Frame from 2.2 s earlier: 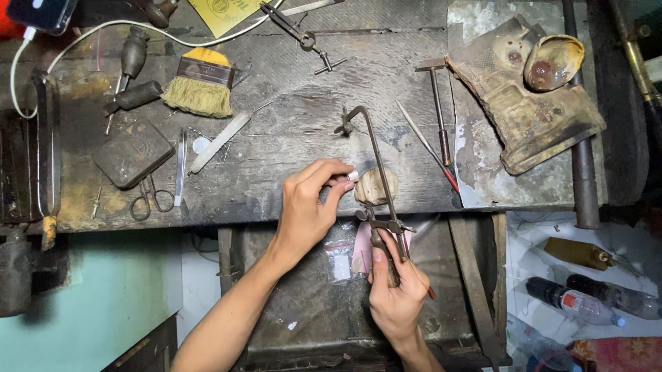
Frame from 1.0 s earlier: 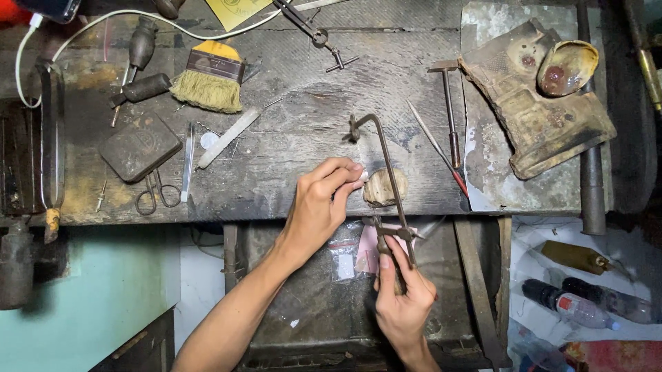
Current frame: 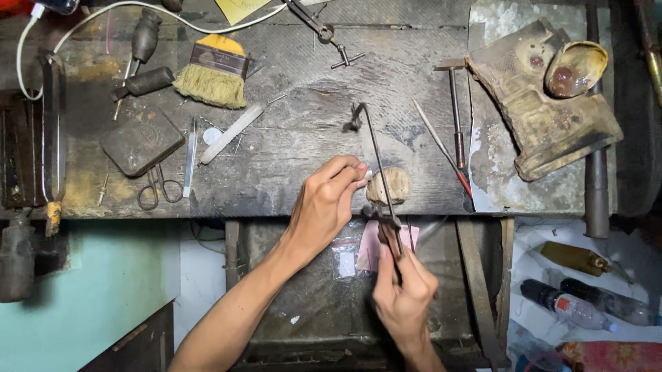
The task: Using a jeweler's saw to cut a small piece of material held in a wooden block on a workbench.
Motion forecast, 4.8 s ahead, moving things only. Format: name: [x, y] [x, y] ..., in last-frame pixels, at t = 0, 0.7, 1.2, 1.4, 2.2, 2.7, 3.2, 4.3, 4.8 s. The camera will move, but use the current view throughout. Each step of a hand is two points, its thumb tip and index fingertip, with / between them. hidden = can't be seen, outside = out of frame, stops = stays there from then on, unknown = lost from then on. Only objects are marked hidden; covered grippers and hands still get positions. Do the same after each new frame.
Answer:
jeweler's saw: [389, 204] [387, 201] [394, 227] [389, 208] [397, 226] [390, 216] [389, 207] [392, 213] [400, 215]
left hand: [360, 176]/[360, 182] [358, 176]/[361, 180] [359, 176]/[364, 180] [360, 175]/[361, 182] [360, 175]/[359, 181] [359, 176]/[362, 181] [360, 176]/[363, 180] [362, 176]/[364, 181] [365, 175]/[370, 170]
right hand: [383, 250]/[384, 233] [382, 247]/[383, 230] [394, 280]/[395, 256] [386, 259]/[385, 239] [393, 275]/[394, 252] [393, 273]/[393, 246] [390, 262]/[390, 234] [393, 267]/[392, 242] [395, 268]/[398, 248]

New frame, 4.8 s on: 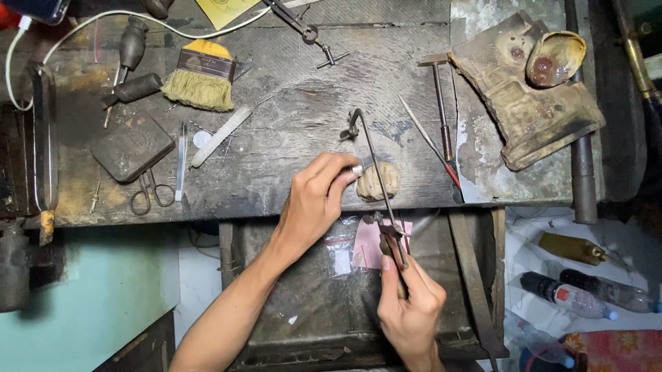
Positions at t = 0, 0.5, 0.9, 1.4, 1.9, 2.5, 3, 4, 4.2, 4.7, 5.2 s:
jeweler's saw: [389, 209] [386, 205] [385, 204] [386, 215] [384, 210] [397, 198] [398, 193] [386, 215] [382, 214] [386, 224] [387, 208]
left hand: [352, 171]/[357, 166] [350, 172]/[352, 171] [350, 171]/[351, 173] [347, 171]/[350, 175] [347, 170]/[349, 178] [349, 170]/[352, 171] [348, 169]/[347, 176] [346, 169]/[346, 177] [345, 170]/[346, 178] [344, 169]/[349, 175] [352, 173]/[355, 169]
right hand: [386, 262]/[389, 242] [383, 257]/[386, 234] [380, 254]/[382, 230] [379, 265]/[381, 241] [379, 257]/[379, 238] [379, 245]/[382, 221] [377, 238]/[379, 216] [375, 261]/[380, 240] [371, 261]/[376, 238] [380, 274]/[384, 256] [379, 257]/[383, 235]

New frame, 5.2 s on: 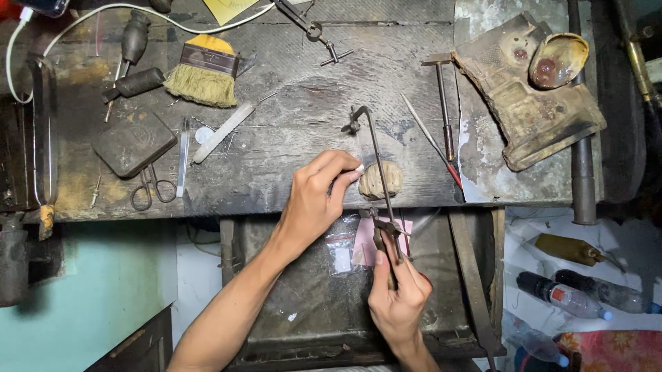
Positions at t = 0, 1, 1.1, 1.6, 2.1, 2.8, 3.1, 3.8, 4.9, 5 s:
jeweler's saw: [389, 207] [386, 196] [387, 214] [402, 207] [407, 192] [403, 217] [396, 211] [390, 212] [394, 204] [394, 203]
right hand: [381, 255]/[385, 234] [378, 245]/[381, 223] [377, 264]/[382, 241] [384, 259]/[392, 239] [380, 241]/[381, 217] [385, 264]/[389, 241] [380, 260]/[387, 237] [383, 264]/[385, 237] [388, 255]/[390, 231] [386, 255]/[392, 230]

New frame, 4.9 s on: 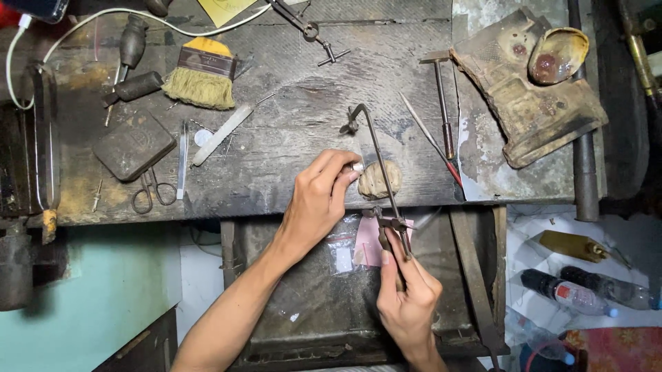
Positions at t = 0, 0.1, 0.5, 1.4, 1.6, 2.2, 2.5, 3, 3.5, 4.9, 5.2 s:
jeweler's saw: [393, 204] [393, 203] [390, 200] [386, 197] [391, 219] [384, 213] [381, 205] [389, 208] [385, 206] [388, 223] [384, 221]
left hand: [352, 169]/[358, 162] [352, 169]/[357, 167] [352, 170]/[354, 172] [346, 170]/[352, 174] [345, 171]/[353, 172] [347, 170]/[353, 175] [347, 170]/[352, 175] [353, 169]/[355, 171] [352, 172]/[354, 172] stops
right hand: [387, 255]/[390, 231] [386, 255]/[391, 230] [383, 251]/[386, 226] [378, 248]/[382, 224] [383, 268]/[386, 244] [377, 263]/[380, 240] [377, 253]/[376, 239] [383, 258]/[386, 236] [380, 256]/[382, 234] [381, 273]/[385, 250] [376, 271]/[380, 250]

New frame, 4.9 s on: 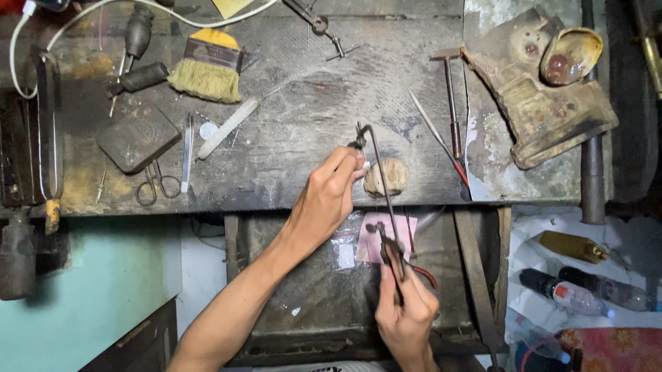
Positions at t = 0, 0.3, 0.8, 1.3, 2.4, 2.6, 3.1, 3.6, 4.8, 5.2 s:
jeweler's saw: [393, 222] [389, 220] [387, 206] [385, 218] [453, 224] [446, 226] [425, 223] stops
small silver ring: [366, 165] [366, 165] [366, 166] [366, 166] [364, 168] [365, 177] [360, 185] stops
left hand: [352, 167]/[356, 179] [354, 167]/[357, 175] [353, 166]/[357, 176] [355, 168]/[357, 176] [362, 174]/[367, 154] [367, 180]/[368, 170] [371, 196]/[352, 191] [370, 203]/[361, 185] [369, 201]/[355, 188] [370, 200]/[361, 182]
right hand: [385, 272]/[390, 250] [380, 271]/[384, 249] [378, 254]/[380, 234] [376, 263]/[376, 244] [424, 263]/[440, 247] [414, 270]/[433, 250] [411, 262]/[421, 251] stops

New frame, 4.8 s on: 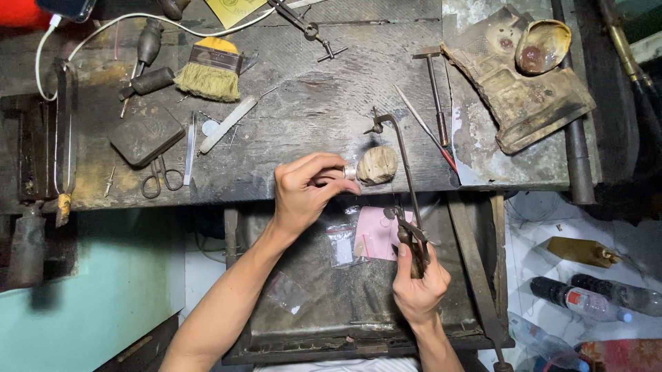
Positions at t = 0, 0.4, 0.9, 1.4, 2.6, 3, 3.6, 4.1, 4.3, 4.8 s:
jeweler's saw: [415, 207] [415, 206] [418, 206] [455, 200] [395, 224] [402, 221] [435, 198] [389, 198] [387, 195] [400, 184]
small silver ring: [350, 172] [351, 168] [352, 166] [343, 167] [343, 167] [343, 167] [350, 160] [356, 154] stops
white wax candle: [228, 124] [228, 124] [228, 124] [228, 124] [339, 214] [268, 144] [218, 134] stops
left hand: [357, 181]/[343, 169] [358, 179]/[348, 162] [360, 176]/[351, 160] [345, 203]/[346, 189] [328, 213]/[346, 200] [261, 158]/[263, 142] [356, 166]/[360, 155] [355, 161]/[355, 151] stops
right hand: [405, 247]/[411, 238] [405, 247]/[410, 239] [404, 247]/[412, 238] [411, 257]/[427, 224] [383, 264]/[390, 249] [385, 269]/[396, 249] [404, 266]/[428, 229] [389, 243]/[387, 229] [384, 239]/[384, 225] [378, 229]/[380, 209]

